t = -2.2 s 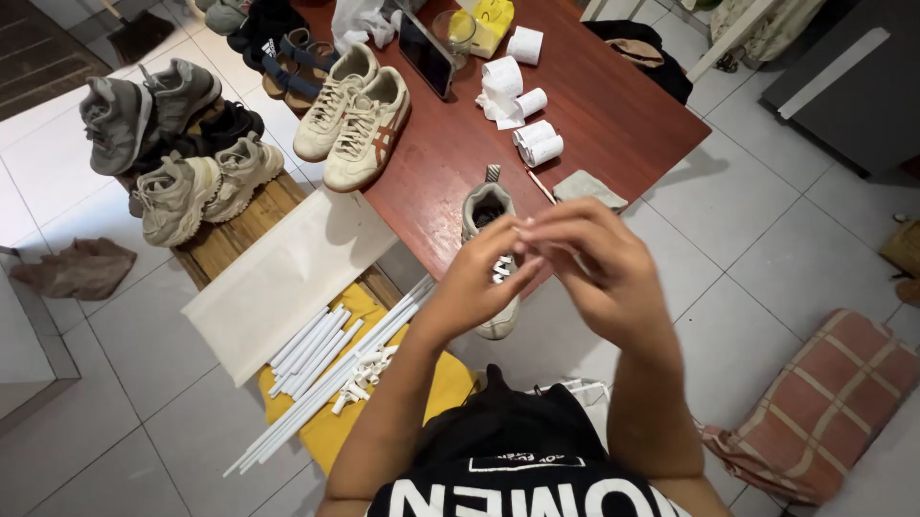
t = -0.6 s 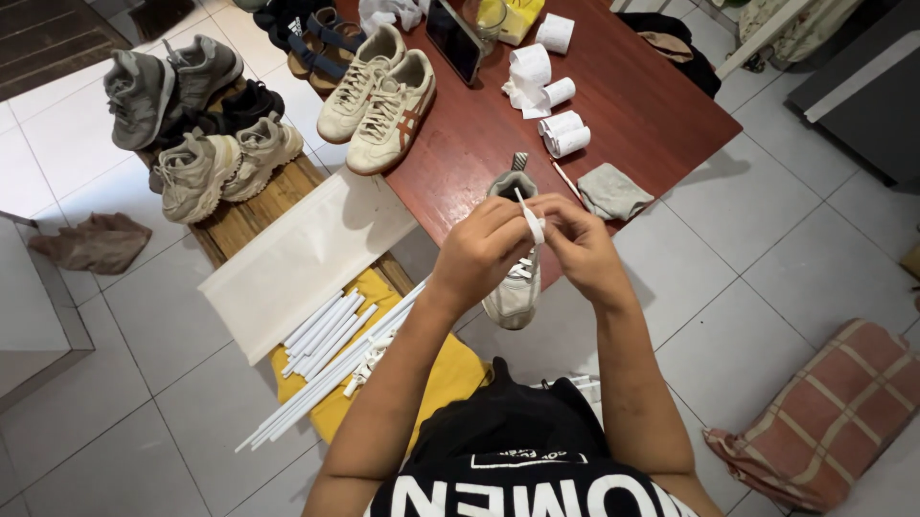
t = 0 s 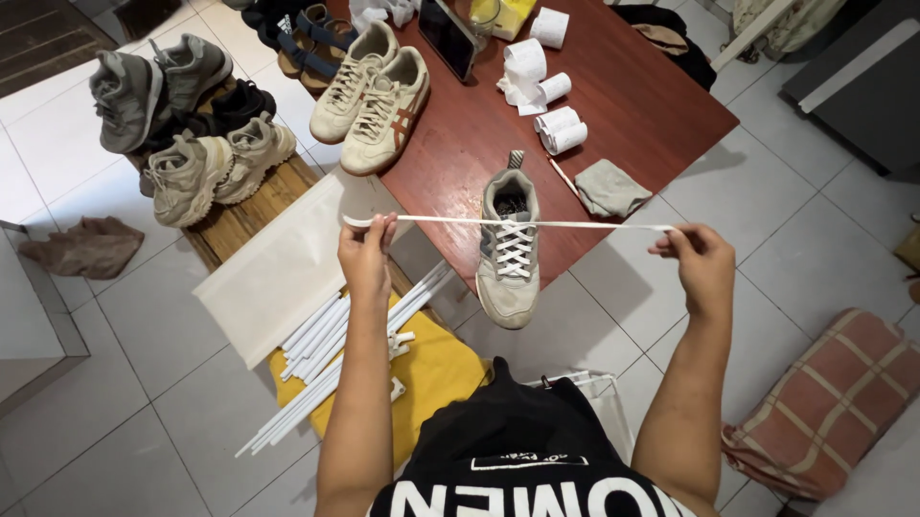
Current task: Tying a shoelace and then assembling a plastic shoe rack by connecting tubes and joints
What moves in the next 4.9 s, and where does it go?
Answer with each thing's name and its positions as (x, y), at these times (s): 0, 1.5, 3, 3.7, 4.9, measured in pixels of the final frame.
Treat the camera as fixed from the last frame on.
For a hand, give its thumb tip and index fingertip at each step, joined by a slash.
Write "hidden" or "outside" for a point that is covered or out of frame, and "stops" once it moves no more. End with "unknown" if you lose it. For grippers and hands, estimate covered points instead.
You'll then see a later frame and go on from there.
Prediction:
left hand: (380, 216)/(371, 221) (482, 226)/(482, 223) (507, 212)/(513, 204) (509, 213)/(505, 211) (503, 207)/(492, 210)
right hand: (671, 231)/(669, 228) (541, 226)/(544, 222) (507, 220)/(507, 210) (511, 213)/(517, 214) (509, 212)/(503, 205)

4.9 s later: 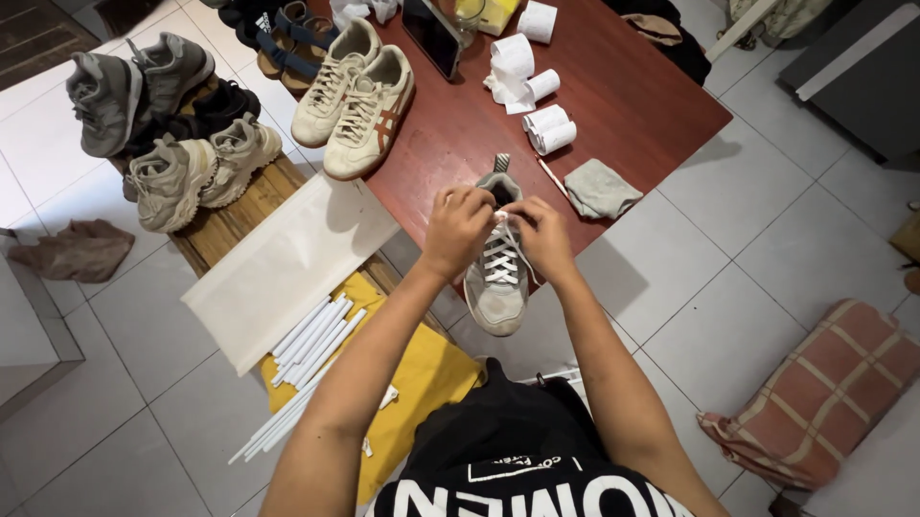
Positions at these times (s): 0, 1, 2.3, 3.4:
gray sneaker with yellow heel: (496, 258) (496, 258) outside outside
white shoelace: (500, 237) (508, 241) outside outside
left hand: (499, 213)/(488, 216) (410, 313)/(413, 321) outside outside
right hand: (505, 217)/(500, 209) (548, 297)/(545, 300) outside outside

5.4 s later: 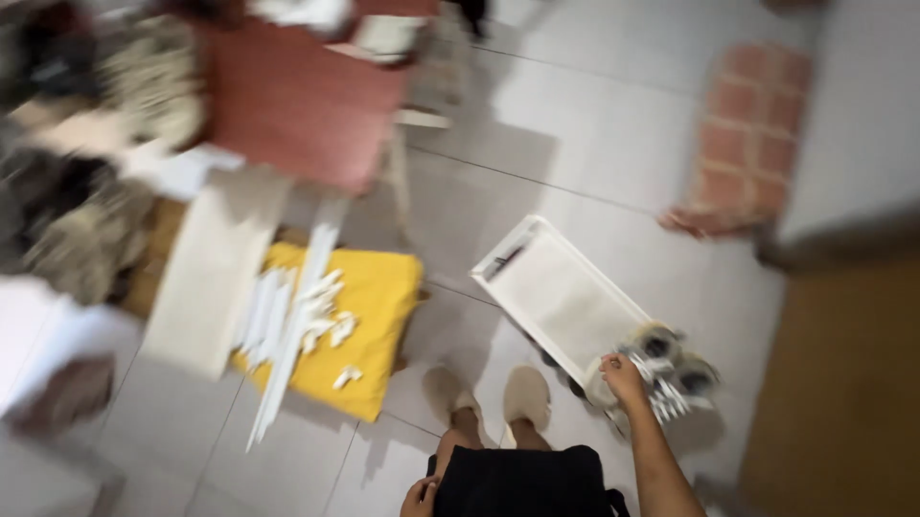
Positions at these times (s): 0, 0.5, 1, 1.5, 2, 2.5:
white fabric shelf panel: (216, 270) (216, 270) (216, 270) (216, 270) (216, 270) (236, 250)
right hand: (605, 360)/(599, 359) (416, 331)/(416, 328) (227, 401)/(238, 403) (250, 351)/(260, 352) (226, 344)/(228, 350) (238, 341)/(251, 339)

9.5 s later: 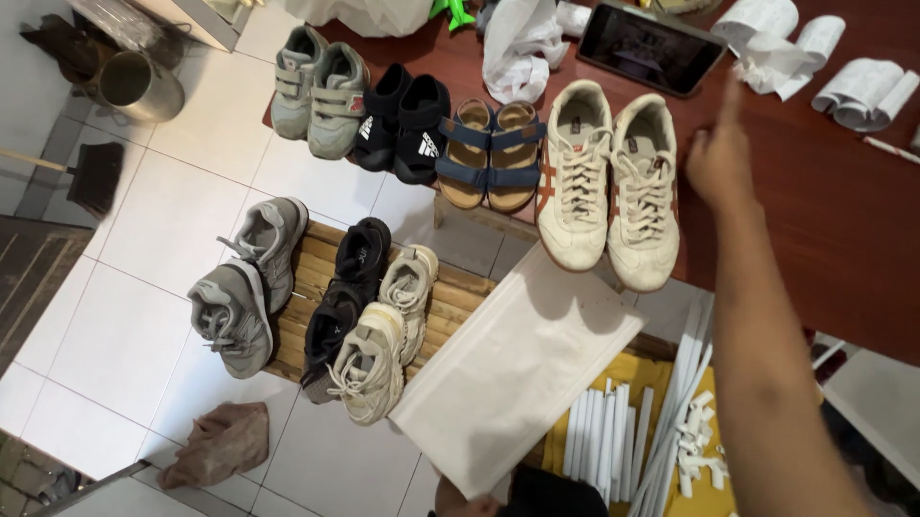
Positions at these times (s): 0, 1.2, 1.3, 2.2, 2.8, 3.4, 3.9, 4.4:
short white plastic tube: hidden hidden hidden (583, 511) outside outside outside outside
white plastic corner connector: hidden hidden hidden hidden hidden (703, 484) outside outside
right hand: (705, 138)/(740, 72) (587, 484)/(592, 467) (603, 488)/(612, 469) outside/(566, 516) outside (692, 490)/(708, 478) outside/(733, 506) outside/(631, 506)

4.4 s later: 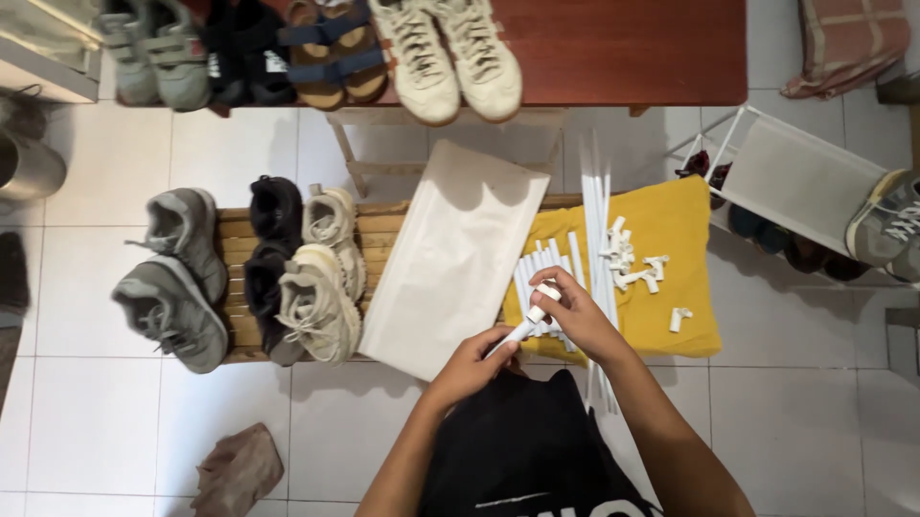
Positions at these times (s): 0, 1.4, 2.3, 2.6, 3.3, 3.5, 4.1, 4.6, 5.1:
short white plastic tube: (503, 346) (305, 477) (329, 418) (285, 496) (355, 410) (329, 460) (340, 390) (361, 472) (369, 383)
white plastic corner connector: (543, 300) (373, 392) (331, 353) (309, 379) (349, 325) (348, 341) (356, 346) (373, 393) (391, 317)
left hand: (517, 344)/(526, 331) (337, 429)/(344, 449) (327, 429)/(326, 458) (292, 463)/(289, 509) (354, 389)/(363, 428) (327, 414)/(338, 462) (341, 384)/(356, 398) (370, 414)/(372, 454) (379, 365)/(391, 374)
right hand: (533, 296)/(535, 288) (355, 374)/(376, 394) (313, 346)/(327, 357) (286, 367)/(316, 385) (325, 324)/(336, 324) (325, 339)/(321, 343) (334, 335)/(346, 347) (347, 368)/(377, 398) (512, 338)/(516, 328)

